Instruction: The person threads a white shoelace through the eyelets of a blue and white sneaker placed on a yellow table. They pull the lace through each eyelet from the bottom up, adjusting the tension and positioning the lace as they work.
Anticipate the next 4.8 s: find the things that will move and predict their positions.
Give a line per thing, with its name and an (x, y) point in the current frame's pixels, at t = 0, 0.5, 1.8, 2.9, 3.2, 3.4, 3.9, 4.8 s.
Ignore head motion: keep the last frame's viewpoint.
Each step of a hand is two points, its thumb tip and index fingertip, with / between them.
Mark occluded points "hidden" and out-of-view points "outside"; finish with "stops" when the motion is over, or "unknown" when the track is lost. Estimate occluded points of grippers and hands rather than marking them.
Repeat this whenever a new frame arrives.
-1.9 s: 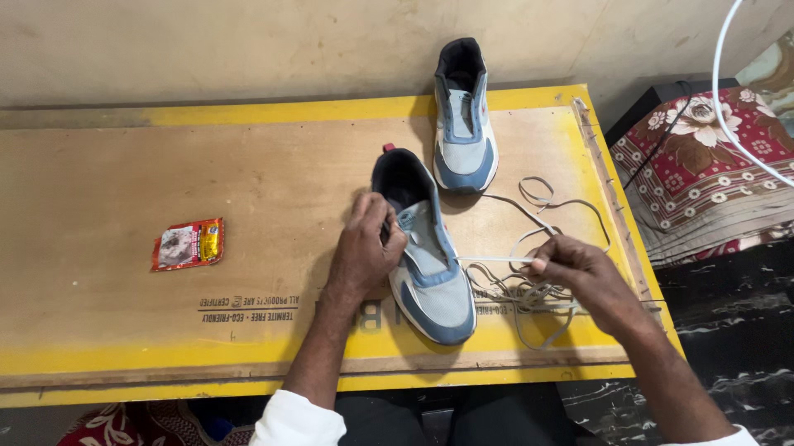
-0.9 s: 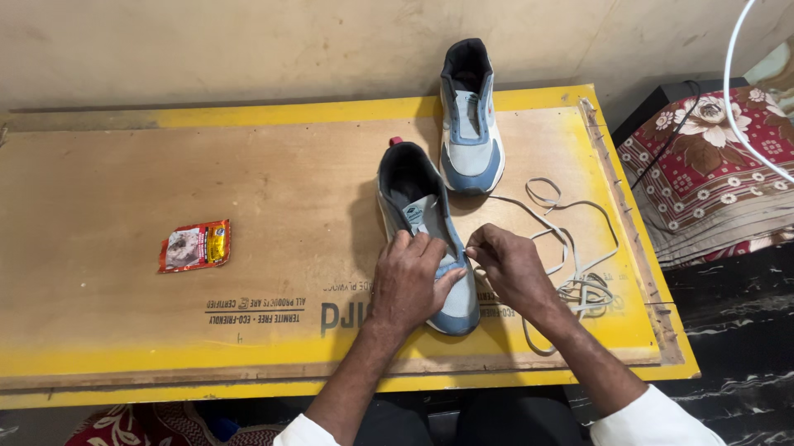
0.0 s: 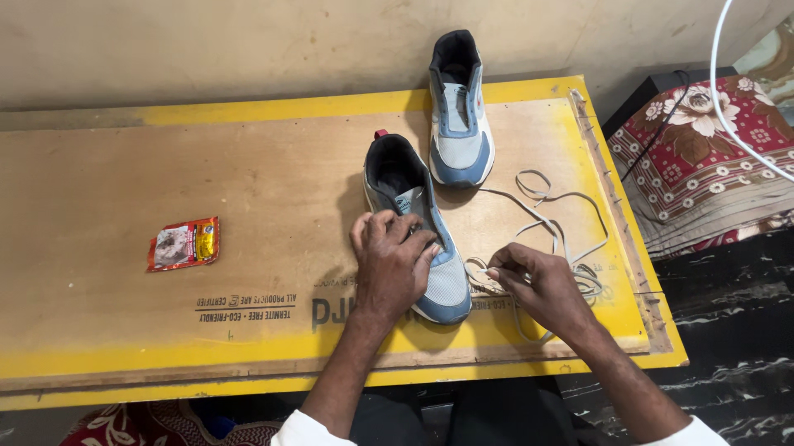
blue and white sneaker: (418, 230) (420, 233) (426, 251) (426, 251) (426, 251) (424, 252) (418, 251) (417, 255)
white shoelace: (519, 287) (535, 287) (568, 283) (567, 282) (555, 283) (549, 283) (476, 257) (427, 257)
left hand: (434, 251)/(430, 236) (441, 247)/(440, 237) (453, 267)/(451, 257) (454, 264)/(449, 259) (450, 256)/(445, 250) (403, 218)/(406, 217) (344, 187)/(349, 193) (408, 227)/(406, 227)
right hand: (490, 275)/(497, 268) (475, 253)/(479, 248) (468, 264)/(471, 258) (464, 270)/(469, 263) (450, 286)/(466, 247) (449, 283)/(464, 248) (454, 279)/(476, 246) (422, 243)/(424, 226)

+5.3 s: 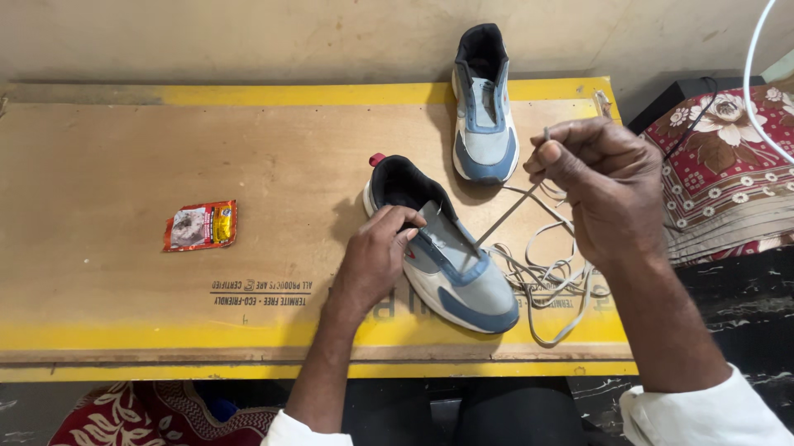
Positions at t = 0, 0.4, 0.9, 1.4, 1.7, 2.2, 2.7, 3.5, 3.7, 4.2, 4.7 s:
blue and white sneaker: (440, 248) (451, 249) (454, 261) (454, 259) (455, 260) (455, 259) (456, 258) (450, 253) stops
white shoelace: (521, 266) (522, 255) (522, 266) (554, 271) (554, 272) (555, 272) (551, 267) (475, 235) (500, 249) (447, 245) (465, 252)
left hand: (416, 229)/(420, 217) (431, 248)/(438, 232) (428, 254)/(435, 233) (418, 250)/(425, 226) (419, 249)/(427, 226) (422, 248)/(424, 221) (423, 244)/(417, 230) (416, 234)/(417, 233) (404, 225)/(407, 226) (266, 163)/(268, 163) (399, 224)/(404, 251)
right hand: (552, 155)/(552, 144) (501, 168)/(501, 159) (437, 165)/(431, 160) (447, 233)/(441, 225) (442, 233)/(440, 226) (439, 237)/(435, 231) (439, 231)/(433, 218) (446, 267)/(466, 237) (449, 287)/(471, 273) (451, 292)/(478, 283) (450, 293)/(480, 283)

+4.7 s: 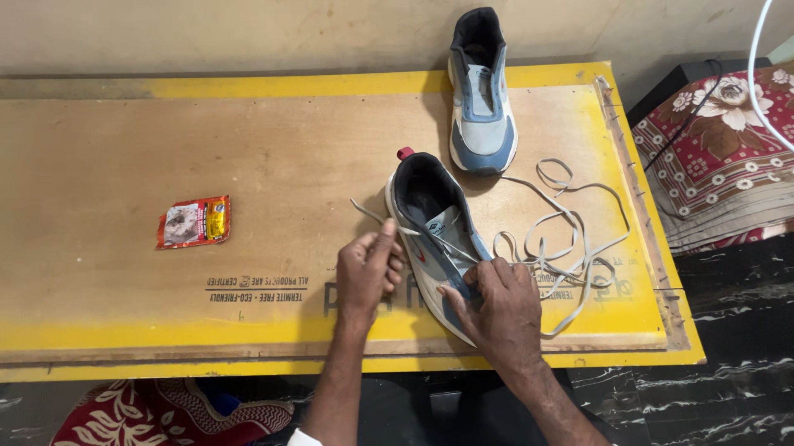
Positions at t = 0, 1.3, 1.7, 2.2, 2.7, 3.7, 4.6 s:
white shoelace: (459, 251) (458, 248) (459, 252) (466, 254) (468, 258) (420, 231) (417, 227)
left hand: (391, 225)/(396, 251) (356, 207)/(365, 204) (413, 221)/(409, 247) (407, 223)/(407, 216) (413, 227)/(407, 217) (416, 226)/(413, 237) (403, 224)/(408, 228)
right hand: (445, 294)/(474, 283) (448, 298)/(476, 284) (452, 303)/(473, 286) (486, 270)/(494, 258) (493, 269)/(500, 263) (450, 249)/(448, 231) (443, 245)/(439, 233)

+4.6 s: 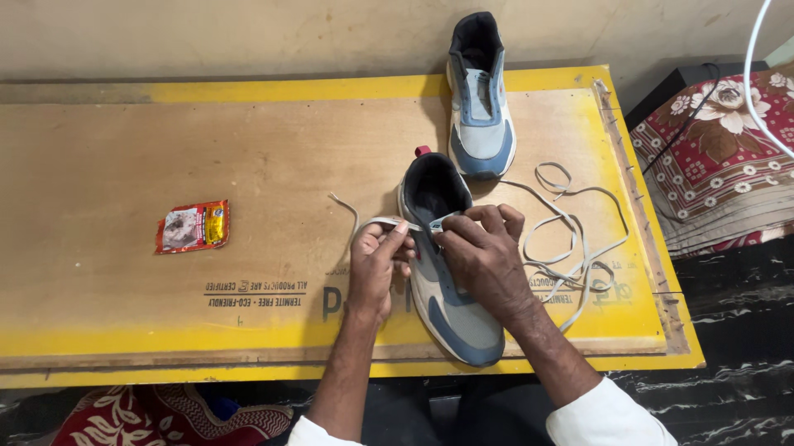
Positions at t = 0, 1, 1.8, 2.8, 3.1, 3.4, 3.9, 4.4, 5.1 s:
blue and white sneaker: (449, 260) (451, 261) (452, 255) (452, 255) (452, 255) (452, 255) (452, 252) (454, 249) (460, 245)
white shoelace: (416, 228) (417, 228) (463, 257) (458, 249) (460, 249) (459, 250) (455, 246) (455, 243) (501, 259)
left hand: (402, 225)/(406, 229) (407, 220)/(411, 228) (369, 204)/(369, 198) (286, 51)/(306, 58) (277, 41)/(299, 52) (291, 56)/(313, 65) (268, 59)/(288, 74) (246, 40)/(264, 53) (486, 256)/(488, 229)
right hand: (441, 246)/(437, 234) (435, 254)/(446, 248) (494, 272)/(496, 259) (497, 280)/(502, 279) (499, 278)/(502, 278) (493, 278)/(502, 261) (457, 301)/(472, 281) (459, 301)/(474, 280) (503, 278)/(512, 275)

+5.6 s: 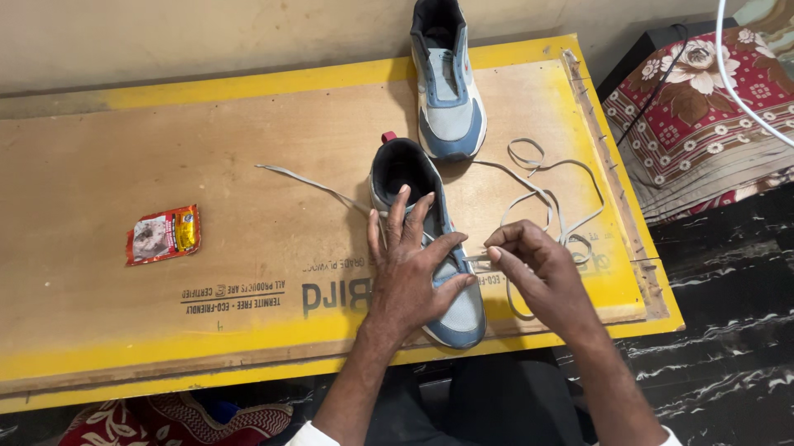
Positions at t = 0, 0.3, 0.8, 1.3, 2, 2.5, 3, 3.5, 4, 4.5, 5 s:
white shoelace: (475, 258) (475, 256) (445, 255) (414, 266) (388, 268) (385, 270) (382, 275) (375, 272) (369, 269) (391, 267) (349, 302)
left hand: (474, 285)/(463, 244) (477, 277)/(468, 250) (435, 277)/(426, 264) (387, 293)/(380, 298) (321, 280)/(313, 306) (309, 277)/(288, 305) (316, 289)/(303, 292) (292, 281)/(292, 285) (399, 275)/(394, 230) (386, 267)/(388, 261) (293, 238)/(296, 234)
right hand: (492, 256)/(489, 249) (488, 256)/(486, 236) (487, 237)/(490, 214) (499, 222)/(500, 211) (541, 194)/(536, 182) (535, 201)/(537, 188) (562, 191)/(558, 178) (552, 175)/(553, 167) (427, 255)/(435, 240) (419, 271)/(426, 254) (448, 310)/(443, 295)

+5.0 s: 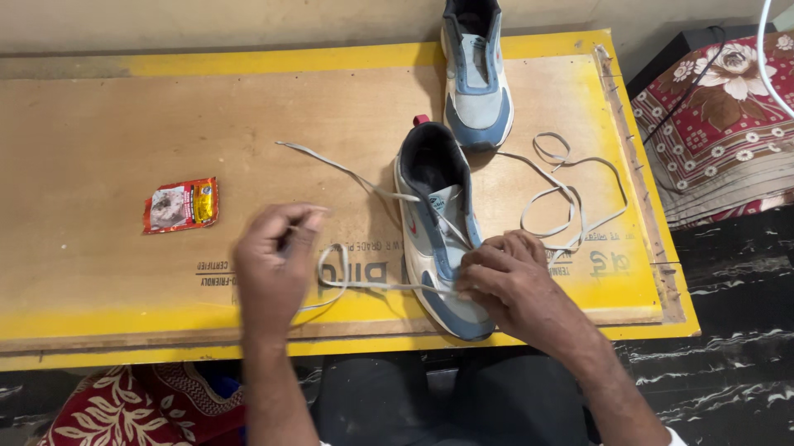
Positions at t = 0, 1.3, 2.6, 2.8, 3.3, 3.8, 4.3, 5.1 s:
white shoelace: (370, 285) (418, 263) (448, 249) (438, 248) (441, 260) (442, 254) (438, 252) (451, 253)
left hand: (318, 217)/(319, 213) (436, 268)/(428, 236) (451, 262)/(446, 234) (482, 242)/(485, 219) (469, 220)/(475, 219) (476, 230)/(473, 225) (468, 235)/(469, 223) (472, 227)/(468, 225)
right hand: (466, 299)/(463, 284) (451, 271)/(448, 248) (505, 226)/(509, 215) (500, 229)/(507, 218) (499, 223)/(506, 210) (484, 235)/(488, 217) (487, 232)/(485, 217) (491, 223)/(487, 220)

